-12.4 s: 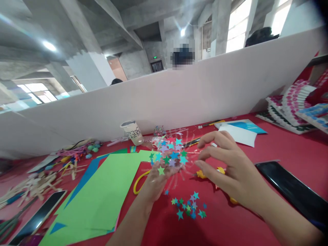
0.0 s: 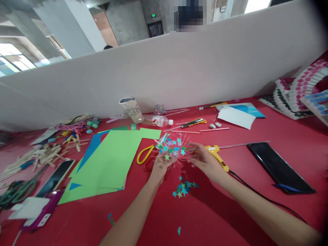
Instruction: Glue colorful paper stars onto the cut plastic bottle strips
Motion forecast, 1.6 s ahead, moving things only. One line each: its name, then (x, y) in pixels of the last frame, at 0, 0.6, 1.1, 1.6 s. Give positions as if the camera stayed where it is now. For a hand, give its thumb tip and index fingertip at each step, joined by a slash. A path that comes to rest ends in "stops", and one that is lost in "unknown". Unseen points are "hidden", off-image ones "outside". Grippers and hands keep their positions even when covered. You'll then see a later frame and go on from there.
cut plastic bottle with paper stars: (172, 149) (176, 157) stops
left hand: (174, 156)/(170, 152) (171, 169)/(166, 148) (166, 167)/(157, 146) (158, 158)/(158, 158)
right hand: (192, 160)/(187, 148) (192, 159)/(188, 147) (200, 157)/(198, 150) (204, 154)/(207, 160)

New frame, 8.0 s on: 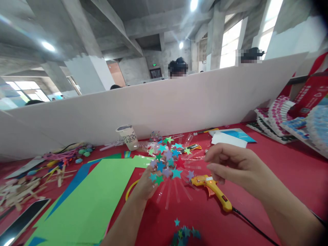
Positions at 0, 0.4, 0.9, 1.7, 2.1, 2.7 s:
cut plastic bottle with paper stars: hidden (171, 164) (166, 160) (168, 158) stops
right hand: (208, 165)/(208, 165) (201, 173)/(198, 172) (210, 159)/(206, 155) (200, 166)/(197, 166) (197, 168)/(198, 171) (200, 167)/(195, 167)

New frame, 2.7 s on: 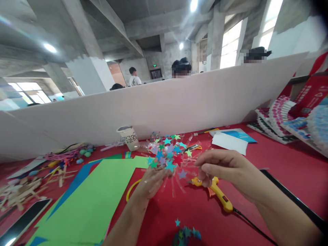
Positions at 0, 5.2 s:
right hand: (201, 167)/(196, 167) (211, 164)/(209, 164)

